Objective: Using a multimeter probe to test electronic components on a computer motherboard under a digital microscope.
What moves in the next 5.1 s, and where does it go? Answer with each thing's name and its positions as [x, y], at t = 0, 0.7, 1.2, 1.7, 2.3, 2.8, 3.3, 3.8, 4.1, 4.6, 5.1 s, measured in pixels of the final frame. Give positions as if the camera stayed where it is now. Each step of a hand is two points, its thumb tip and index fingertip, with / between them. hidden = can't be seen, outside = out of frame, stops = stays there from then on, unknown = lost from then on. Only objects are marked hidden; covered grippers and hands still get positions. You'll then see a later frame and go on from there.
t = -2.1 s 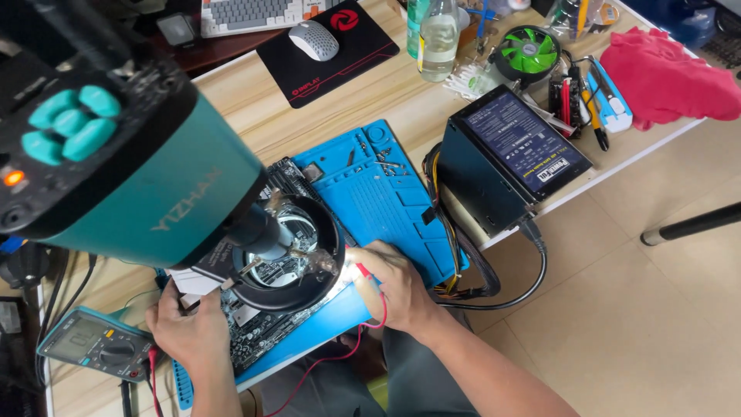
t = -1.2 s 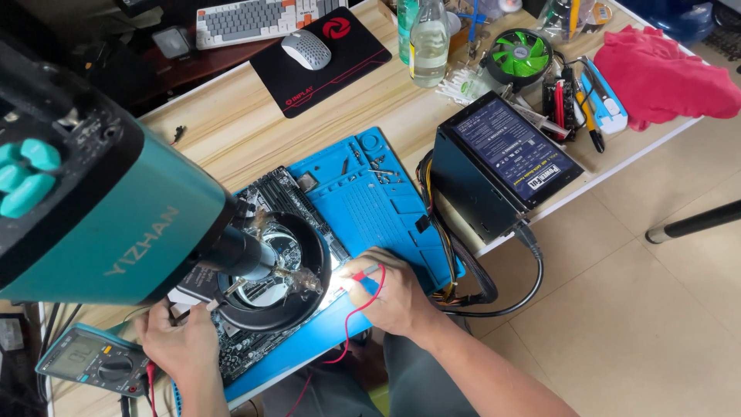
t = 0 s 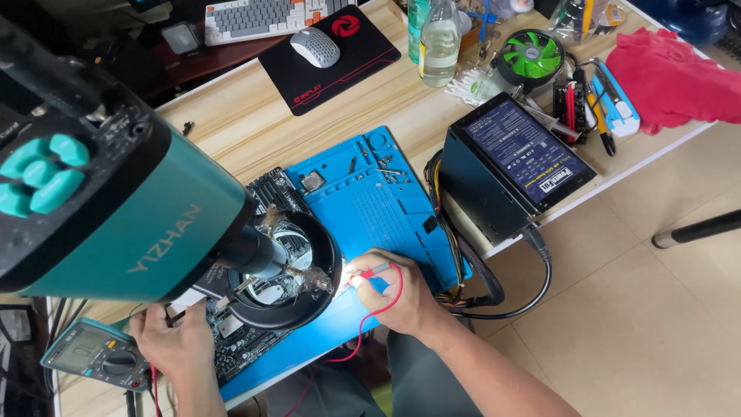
red multimeter probe: [359, 275] [360, 269] [360, 268] [360, 270] [362, 272] [362, 272] [361, 273] [371, 276] [356, 310] [354, 328] [355, 324]
left hand: [193, 304]/[185, 308] [194, 297]/[186, 308] [195, 296]/[185, 303] [194, 298]/[185, 308] [195, 294]/[174, 287] [191, 295]/[184, 308] [189, 297]/[178, 297] [193, 299]/[184, 304] [194, 300]/[186, 308] [194, 301]/[185, 299] [194, 303]/[175, 291]
right hand: [360, 277]/[350, 274] [362, 274]/[351, 267] [360, 273]/[350, 272] [362, 274]/[351, 273] [361, 276]/[351, 275] [361, 277]/[351, 274] [359, 277]/[351, 277] [364, 276]/[357, 278] [368, 303]/[375, 310] [372, 310]/[377, 316] [357, 289]/[371, 314]

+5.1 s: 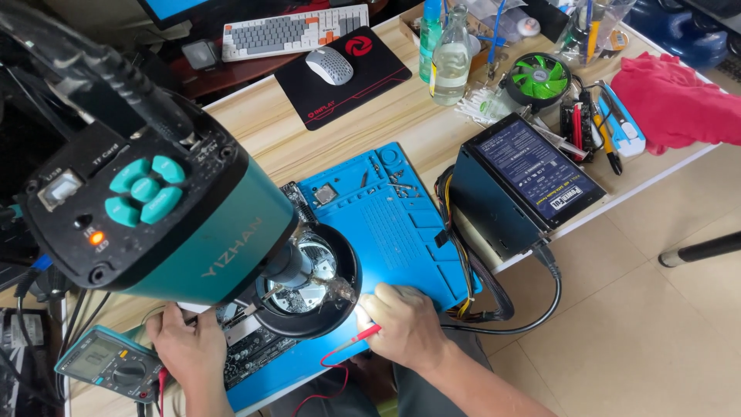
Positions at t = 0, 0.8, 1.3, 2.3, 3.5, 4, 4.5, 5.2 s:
red multimeter probe: [366, 334] [362, 321] [364, 324] [363, 322] [359, 320] [370, 329] [399, 302] [383, 288]
left hand: [206, 310]/[188, 298] [202, 313]/[194, 300] [201, 309]/[187, 295] [199, 306]/[183, 294] [198, 310]/[182, 293] [201, 314]/[191, 302] [203, 314]/[195, 316] [206, 308]/[191, 299]
right hand: [369, 299]/[382, 324] [369, 298]/[380, 312] [374, 307]/[384, 319] [363, 299]/[376, 313] [383, 311]/[384, 317] [365, 312]/[372, 313] [379, 287]/[372, 291] [374, 290]/[362, 284]

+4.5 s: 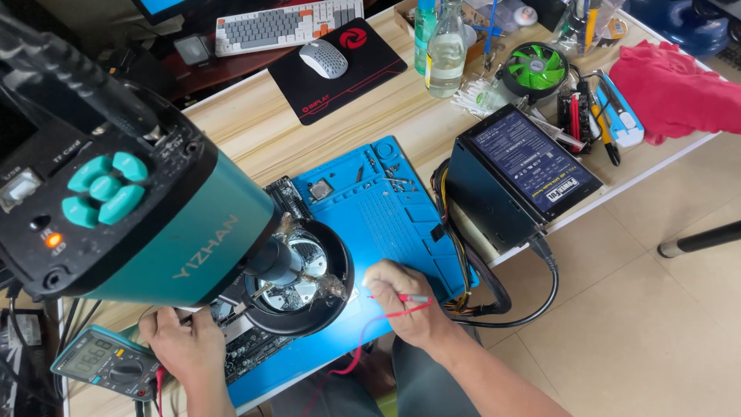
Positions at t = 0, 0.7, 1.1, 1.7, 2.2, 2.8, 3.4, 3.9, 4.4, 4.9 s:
red multimeter probe: [396, 298] [379, 284] [375, 275] [369, 281] [379, 273] [374, 274] [373, 273] [376, 272] [350, 295] [348, 296]
left hand: [199, 312]/[191, 315] [202, 306]/[187, 297] [201, 310]/[187, 302] [202, 304]/[172, 294] [202, 304]/[173, 295] [201, 305]/[182, 292] [199, 314]/[186, 294] [205, 304]/[178, 289] stops
right hand: [375, 283]/[368, 288] [370, 286]/[358, 280] [366, 284]/[365, 286] [378, 277]/[386, 289] [351, 275]/[373, 287] [375, 276]/[385, 286] [383, 274]/[393, 283] [352, 301]/[358, 311] [348, 315]/[362, 321] [343, 308]/[362, 314]

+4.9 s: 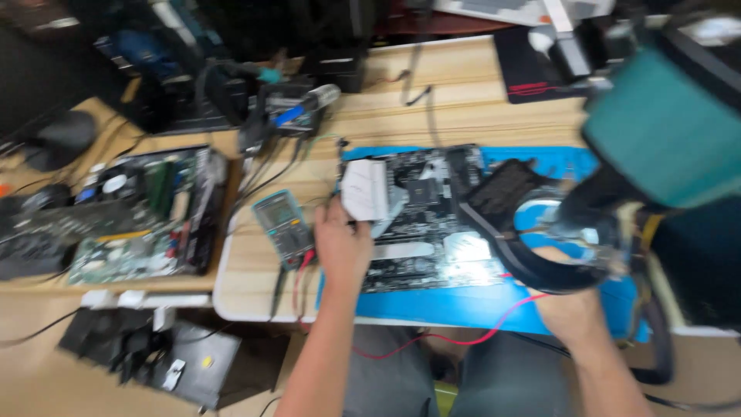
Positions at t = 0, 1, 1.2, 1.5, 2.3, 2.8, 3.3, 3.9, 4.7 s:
red multimeter probe: [509, 275] [535, 269] [527, 268] [529, 269] [525, 268] [537, 266] [508, 279] [536, 275] [529, 272]
black motherboard with silver heatsinks: [419, 220] [403, 236] [406, 236] [404, 237] [405, 235] [412, 220] [418, 220] [407, 223] [405, 235]
right hand: [498, 283]/[519, 297] [529, 277]/[541, 287] [528, 278]/[541, 286] [534, 276]/[542, 287] [529, 277]/[539, 287] [487, 275]/[494, 285] [481, 293]/[483, 300] [508, 269]/[500, 277] [526, 276]/[533, 286]

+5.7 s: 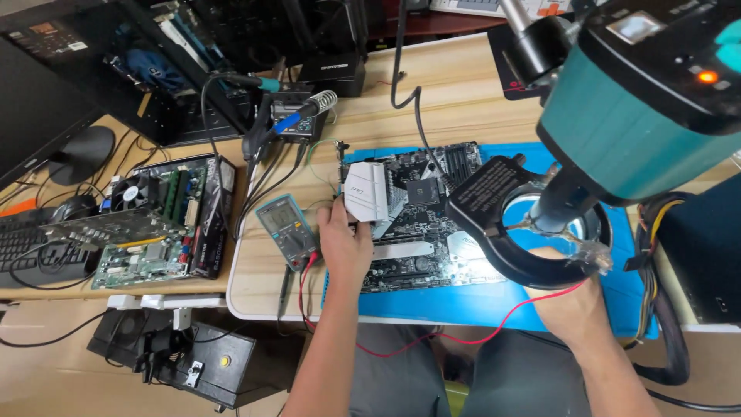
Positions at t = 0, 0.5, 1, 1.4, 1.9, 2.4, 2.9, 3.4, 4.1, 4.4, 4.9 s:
red multimeter probe: hidden hidden hidden hidden hidden [525, 274] [516, 273] [541, 269] [542, 271] [536, 273] [536, 274]
black motherboard with silver heatsinks: [419, 218] [418, 218] [419, 216] [420, 216] [421, 217] [405, 231] [403, 232] [411, 224] [409, 225] [407, 225] [402, 243]
left hand: [359, 217]/[342, 197] [360, 218]/[341, 197] [361, 219]/[342, 197] [362, 219]/[342, 197] [362, 220]/[345, 196] [359, 222]/[342, 201] [358, 220]/[338, 201] [357, 223]/[341, 201] [356, 222]/[339, 202] [357, 224]/[340, 202] [356, 224]/[342, 215]
right hand: [449, 251]/[452, 265] [482, 260]/[487, 271] [489, 272]/[496, 284] [485, 276]/[494, 288] [428, 249]/[438, 260] [525, 278]/[536, 288] [533, 287]/[538, 294] [505, 277]/[514, 289] [506, 276]/[511, 288] [509, 271]/[513, 284] [525, 264]/[525, 283]

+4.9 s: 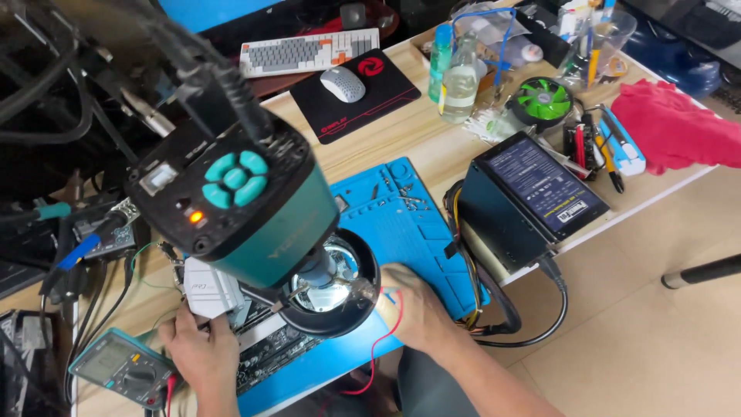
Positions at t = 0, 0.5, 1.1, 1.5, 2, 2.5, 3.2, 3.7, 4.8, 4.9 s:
red multimeter probe: [381, 290] [379, 289] [379, 299] [378, 285] [376, 309] [381, 307] [396, 306] [391, 308] [399, 274] [395, 259]
black motherboard with silver heatsinks: [276, 307] [269, 304] [275, 305] [268, 291] [260, 292] [267, 289] [278, 294] [281, 292] [295, 269] [294, 269]
left hand: [217, 311]/[199, 308] [219, 318]/[189, 306] [217, 314]/[192, 299] [219, 310]/[179, 303] [211, 314]/[168, 305] [229, 314]/[183, 303] [233, 319]/[185, 310] [239, 320]/[195, 305] [240, 308]/[226, 269] [240, 309]/[227, 271]
right hand: [367, 287]/[378, 301] [372, 293]/[361, 280] [394, 290]/[395, 293] [375, 295]/[374, 299] [359, 298]/[361, 299] [362, 285]/[367, 286] [384, 302]/[391, 296] [371, 297]/[379, 297] [381, 283]/[384, 279] [380, 283]/[382, 280]

